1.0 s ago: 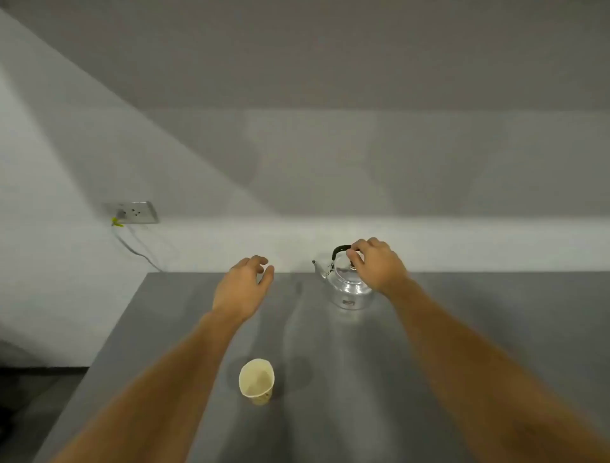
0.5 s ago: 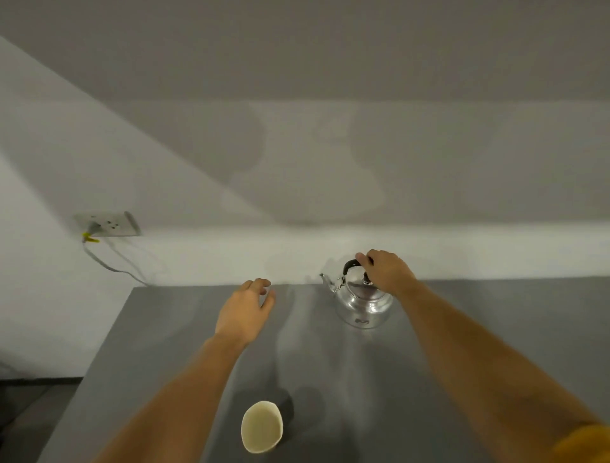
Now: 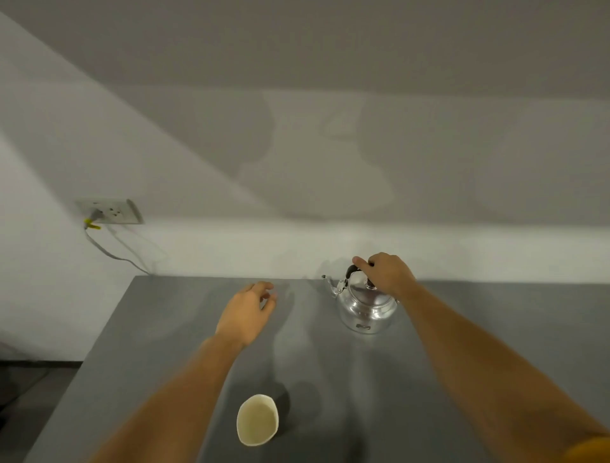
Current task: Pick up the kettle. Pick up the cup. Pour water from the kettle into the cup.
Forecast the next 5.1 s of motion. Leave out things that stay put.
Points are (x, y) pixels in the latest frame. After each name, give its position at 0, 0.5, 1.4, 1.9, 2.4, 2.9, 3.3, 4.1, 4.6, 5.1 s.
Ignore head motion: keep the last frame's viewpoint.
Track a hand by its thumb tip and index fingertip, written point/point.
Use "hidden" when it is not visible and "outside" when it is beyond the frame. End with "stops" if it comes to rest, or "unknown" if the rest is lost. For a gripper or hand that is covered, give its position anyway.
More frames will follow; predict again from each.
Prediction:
silver metal kettle: (366, 305) (372, 369) outside outside (344, 435) (344, 428) (344, 422) stops
left hand: (273, 293)/(271, 285) (250, 364)/(253, 364) (278, 446)/(260, 415) (279, 444)/(259, 419) (279, 444)/(262, 415) (280, 444)/(263, 413) (280, 442)/(262, 411) (279, 443)/(262, 414) stops
right hand: (355, 258)/(376, 280) (354, 307)/(388, 334) (298, 400)/(343, 431) (278, 396)/(310, 413) (275, 395)/(301, 409) (271, 394)/(295, 408) (264, 394)/(288, 406) (268, 389)/(289, 403) stops

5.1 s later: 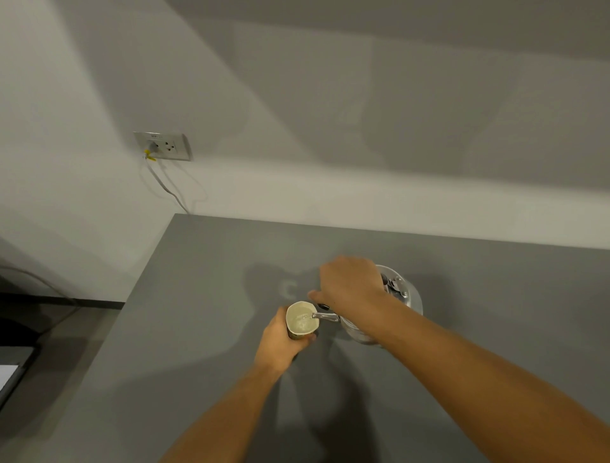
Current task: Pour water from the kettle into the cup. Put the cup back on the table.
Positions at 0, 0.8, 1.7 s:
silver metal kettle: (380, 306) (376, 331) (391, 255)
left hand: (317, 337)/(303, 317) (319, 337)/(302, 310) (295, 234)/(292, 237)
right hand: (317, 286)/(336, 289) (340, 284)/(372, 298) (386, 210)/(415, 223)

